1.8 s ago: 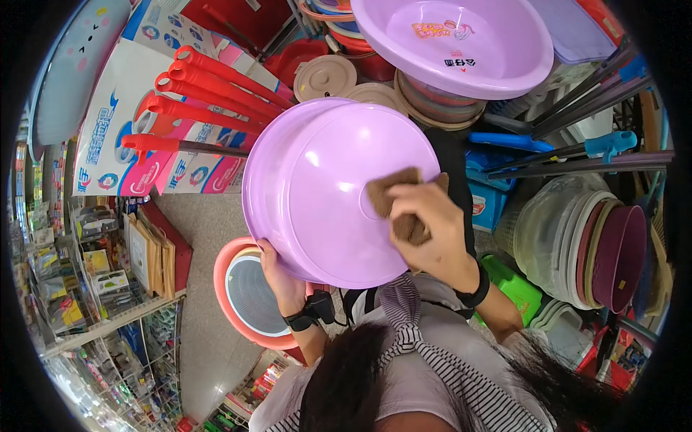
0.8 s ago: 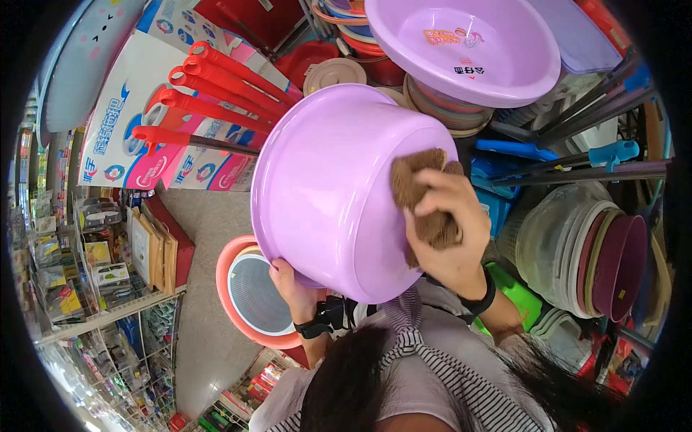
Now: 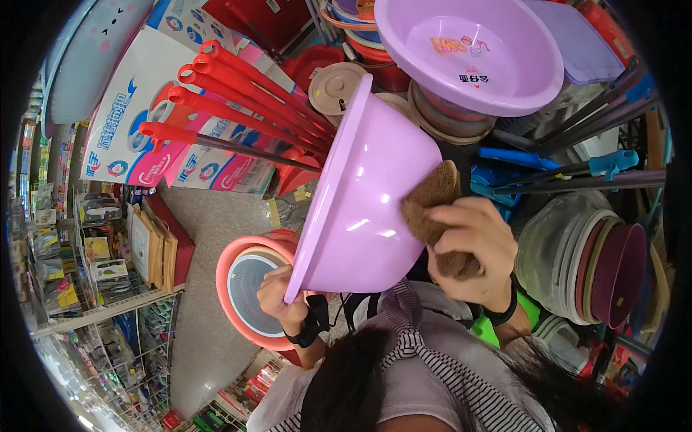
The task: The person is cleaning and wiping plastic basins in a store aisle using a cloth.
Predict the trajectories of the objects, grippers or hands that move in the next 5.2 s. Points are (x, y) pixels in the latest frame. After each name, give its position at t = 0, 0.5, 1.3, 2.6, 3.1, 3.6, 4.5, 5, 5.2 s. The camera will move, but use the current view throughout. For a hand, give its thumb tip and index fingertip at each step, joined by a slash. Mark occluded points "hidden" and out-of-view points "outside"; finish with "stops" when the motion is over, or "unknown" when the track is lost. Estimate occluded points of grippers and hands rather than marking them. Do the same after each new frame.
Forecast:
purple plastic basin: (362, 192) (375, 191) (367, 202) (372, 210) (373, 207) (376, 207) (377, 210) (375, 212) (350, 217)
brown cloth: (438, 214) (461, 255) (478, 216) (435, 187) (374, 207) (388, 183) (438, 197) (400, 237) (412, 260)
left hand: (310, 287)/(301, 285) (360, 291)/(356, 284) (364, 293)/(364, 258) (306, 259)/(288, 236) (305, 252)/(292, 231) (309, 255)/(297, 234) (308, 253)/(296, 233) (305, 253)/(294, 235) (288, 271)/(270, 250)
right hand: (434, 248)/(440, 242) (443, 247)/(466, 234) (453, 209)/(467, 204) (383, 186)/(378, 167) (340, 241)/(326, 232) (344, 199)/(335, 187) (405, 198)/(404, 193) (371, 264)/(366, 263) (411, 263)/(429, 244)

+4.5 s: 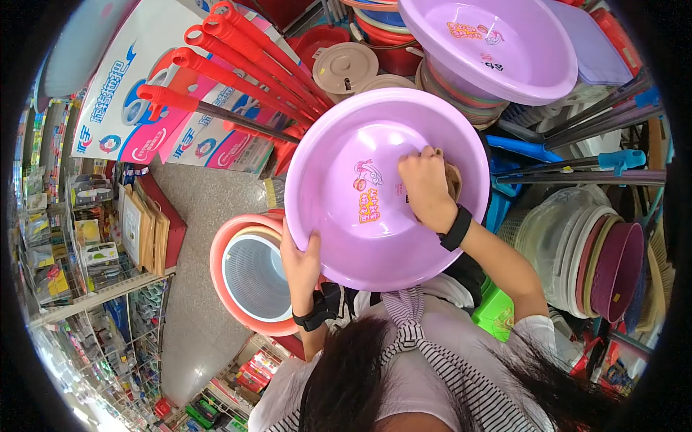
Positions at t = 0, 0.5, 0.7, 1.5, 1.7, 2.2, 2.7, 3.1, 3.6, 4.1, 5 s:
purple plastic basin: (387, 189) (384, 191) (357, 196) (368, 161) (361, 145) hidden hidden hidden hidden outside outside
brown cloth: (449, 179) (409, 218) (429, 238) (493, 234) (494, 235) (526, 215) hidden outside outside hidden (510, 150)
left hand: (313, 232)/(301, 210) (310, 232)/(299, 212) (292, 251)/(272, 228) (300, 241)/(275, 216) (294, 240)/(263, 215) (195, 94)/(215, 43) unknown
right hand: (415, 179)/(414, 173) (380, 245)/(374, 244) (436, 241)/(455, 222) (483, 220)/(487, 213) (474, 240)/(475, 220) (639, 130)/(638, 103) unknown

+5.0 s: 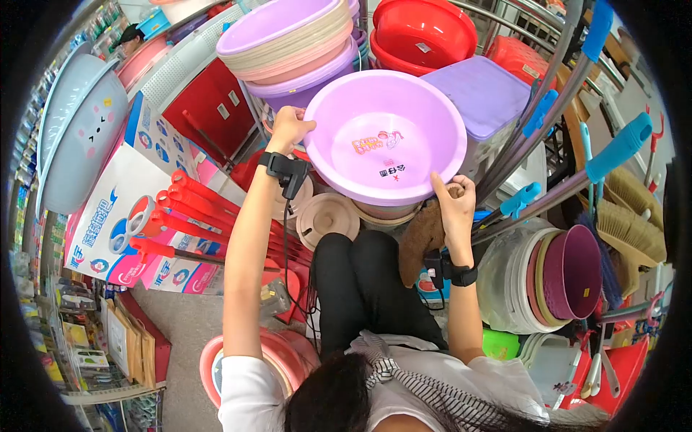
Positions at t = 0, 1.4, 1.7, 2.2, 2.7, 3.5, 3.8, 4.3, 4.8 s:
purple plastic basin: (385, 137) (353, 119) (298, 181) (311, 248) (326, 286) (350, 291) (348, 291) (354, 295) (356, 294)
brown cloth: (424, 235) (431, 238) (425, 269) (433, 278) (403, 329) (332, 320) stops
left hand: (314, 125)/(308, 116) (264, 172)/(237, 135) (240, 280)/(212, 249) (281, 321)/(265, 306) (298, 356)/(283, 339) (309, 349)/(300, 328) (308, 349)/(298, 327) (313, 347)/(301, 322) (314, 345)/(300, 318)
right hand: (435, 175)/(450, 177) (440, 187)/(446, 180) (425, 219)/(431, 203) (417, 257)/(417, 223) (483, 325)/(475, 289) (308, 303)/(301, 297) (308, 302)/(301, 297) (334, 311)/(332, 311) (335, 311)/(333, 309)

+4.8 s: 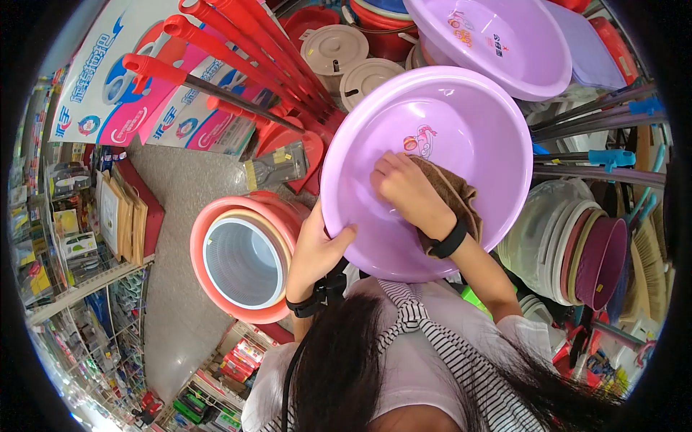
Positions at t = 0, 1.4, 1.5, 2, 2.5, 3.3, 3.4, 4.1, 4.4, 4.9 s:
purple plastic basin: (426, 173) (413, 172) (414, 172) (419, 171) (396, 177) (392, 177) (391, 177) (394, 176) (395, 176) (389, 175)
brown cloth: (449, 197) (449, 197) (449, 197) (421, 193) (398, 161) (381, 180) (382, 184) (388, 177) (394, 175) (393, 175)
left hand: (353, 227)/(342, 186) (331, 215)/(325, 189) (334, 211)/(327, 189) (335, 189)/(310, 159) (319, 197)/(297, 172) (316, 199)/(302, 177) (315, 196)/(301, 175) (315, 197)/(299, 176) (316, 194)/(300, 174) (309, 197)/(294, 179)
right hand: (384, 188)/(383, 184) (515, 173)/(519, 154) (436, 196)/(450, 153) (416, 187)/(411, 157) (422, 140)/(421, 109) (372, 145)/(369, 128) (363, 158)/(360, 141) (374, 147)/(373, 126) (374, 146)/(374, 125) (372, 143)/(374, 132)

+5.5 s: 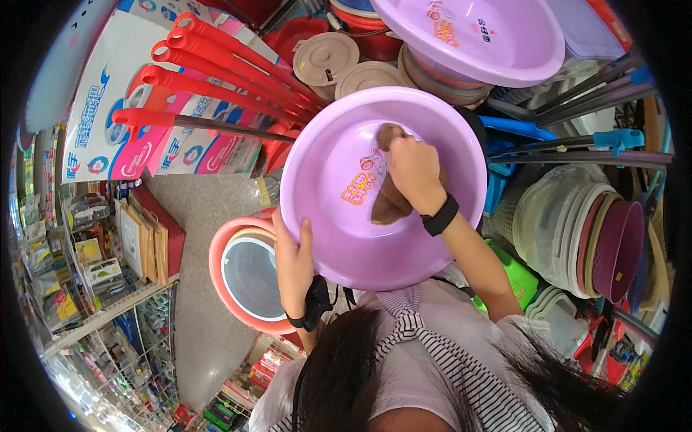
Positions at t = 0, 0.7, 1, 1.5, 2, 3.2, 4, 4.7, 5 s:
brown cloth: (394, 186) (404, 202) (393, 185) (385, 194) (409, 208) (418, 161) (393, 176) (406, 183) (408, 196)
right hand: (386, 151)/(391, 148) (413, 175)/(414, 177) (388, 149)/(392, 153) (336, 206)/(328, 188) (376, 246)/(378, 243) (368, 157)/(363, 135) (375, 167)/(373, 147) (406, 151)/(406, 147) (370, 201)/(369, 193)

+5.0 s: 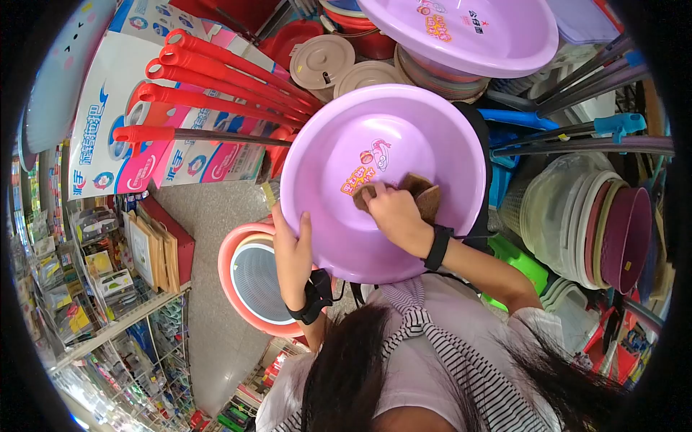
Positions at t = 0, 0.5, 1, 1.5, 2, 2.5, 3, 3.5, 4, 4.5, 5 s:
brown cloth: (411, 194) (406, 189) (408, 191) (422, 190) (418, 187) (404, 246) (372, 189) (370, 189) (321, 194) (356, 144) (403, 141)
left hand: (304, 213)/(290, 197) (304, 217)/(288, 200) (304, 217)/(288, 200) (305, 221)/(290, 205) (308, 225)/(293, 207) (314, 226)/(298, 207) (310, 224)/(293, 207) (307, 221)/(290, 203) (308, 222)/(289, 207) (306, 222)/(289, 208) (304, 216)/(287, 203)
right hand: (373, 201)/(371, 194) (385, 190)/(384, 180) (381, 201)/(376, 189) (396, 207)/(398, 208) (414, 155)/(414, 154) (400, 228)/(404, 223) (370, 146)/(370, 130) (361, 176)/(358, 153) (329, 195)/(310, 169) (355, 134)/(359, 91) (409, 113)/(414, 84)

